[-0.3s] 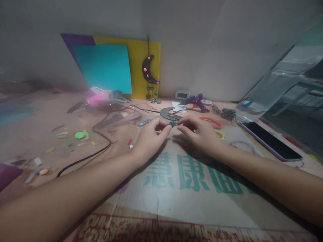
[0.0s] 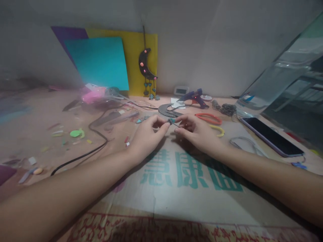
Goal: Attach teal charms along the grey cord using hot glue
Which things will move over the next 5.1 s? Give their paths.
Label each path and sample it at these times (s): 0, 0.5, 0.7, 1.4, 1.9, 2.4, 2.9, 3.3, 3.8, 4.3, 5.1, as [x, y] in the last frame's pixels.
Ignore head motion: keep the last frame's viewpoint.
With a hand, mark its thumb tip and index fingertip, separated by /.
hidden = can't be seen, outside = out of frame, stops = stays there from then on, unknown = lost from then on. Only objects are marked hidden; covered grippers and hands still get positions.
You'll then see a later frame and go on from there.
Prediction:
small teal charm: [172, 121] [172, 120] [171, 121] [172, 121] [173, 122] [175, 122] [173, 124] [173, 128] [177, 130] [177, 130] [174, 126]
left hand: [168, 124]/[167, 128] [167, 123]/[167, 128] [167, 123]/[167, 127] [169, 124]/[167, 128] [169, 124]/[168, 127] [172, 126]/[171, 126] [170, 124]/[168, 129] [170, 128]/[169, 133] [173, 131]/[172, 136] [174, 130]/[175, 131] [174, 130]/[172, 129]
right hand: [175, 129]/[175, 123] [175, 126]/[172, 121] [175, 130]/[173, 120] [173, 125]/[177, 132] [174, 122]/[176, 130] [175, 123]/[175, 128] [175, 125]/[174, 128] [178, 127]/[177, 128] [177, 124]/[176, 127] [176, 123]/[177, 127] [175, 126]/[177, 130]

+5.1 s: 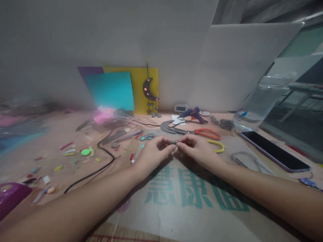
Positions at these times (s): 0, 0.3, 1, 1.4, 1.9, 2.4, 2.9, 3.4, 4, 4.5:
right hand: [176, 144]/[178, 147] [176, 145]/[177, 147] [179, 142]/[176, 143] [174, 146]/[171, 140] [174, 145]/[173, 140] [174, 146]/[172, 142] [176, 142]/[177, 145] [175, 143]/[180, 146] stops

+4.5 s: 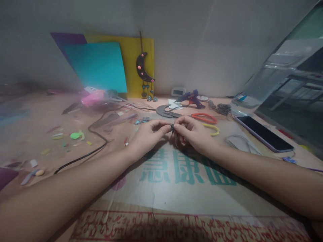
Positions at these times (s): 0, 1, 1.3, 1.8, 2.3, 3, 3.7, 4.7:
left hand: [171, 127]/[172, 127] [166, 125]/[166, 127] [165, 126]/[162, 125] [157, 127]/[159, 127] [165, 123]/[164, 123] [165, 124]/[166, 126] [167, 123]/[165, 129] [168, 123]/[167, 130]

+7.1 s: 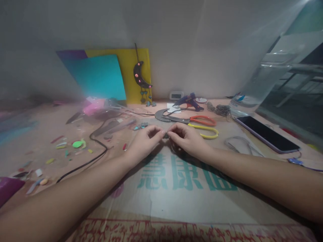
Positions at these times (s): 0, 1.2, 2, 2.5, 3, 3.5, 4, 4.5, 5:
left hand: [165, 131]/[164, 136] [163, 127]/[165, 132] [161, 128]/[162, 129] [160, 129]/[163, 125] [161, 130]/[161, 128] [156, 126]/[158, 124] [159, 129]/[161, 124] [165, 132]/[165, 132] [164, 131]/[164, 134]

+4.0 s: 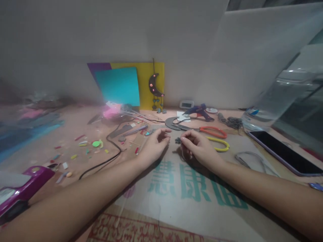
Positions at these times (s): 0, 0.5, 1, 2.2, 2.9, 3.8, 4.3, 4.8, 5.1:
grey cord: [182, 153] [183, 155] [183, 153] [183, 153] [184, 153] [184, 154] [181, 143] stops
left hand: [170, 138]/[172, 133] [176, 141]/[176, 141] [175, 140]/[174, 142] [175, 141]/[174, 142] [176, 143]/[175, 144] [176, 144]/[175, 147] [173, 138]/[172, 140] stops
right hand: [180, 137]/[183, 141] [180, 138]/[182, 142] [179, 139]/[180, 145] [179, 139]/[181, 142] [180, 138]/[182, 142] [178, 141]/[181, 144] [177, 147]/[181, 139] [183, 138]/[181, 145] [176, 147]/[179, 134]

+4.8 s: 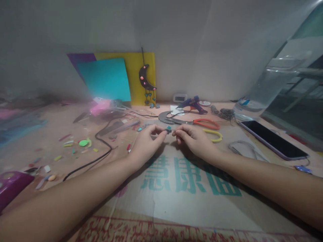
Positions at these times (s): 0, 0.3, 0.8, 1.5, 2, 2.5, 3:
grey cord: [174, 135] [173, 134] [174, 135] [173, 136] [173, 137] [172, 137] [205, 158]
right hand: [176, 131]/[175, 138] [169, 140]/[172, 127] [175, 132]/[175, 139] [172, 132]/[170, 130] [173, 134]/[174, 138] [174, 133]/[173, 141] [200, 104]/[202, 103]

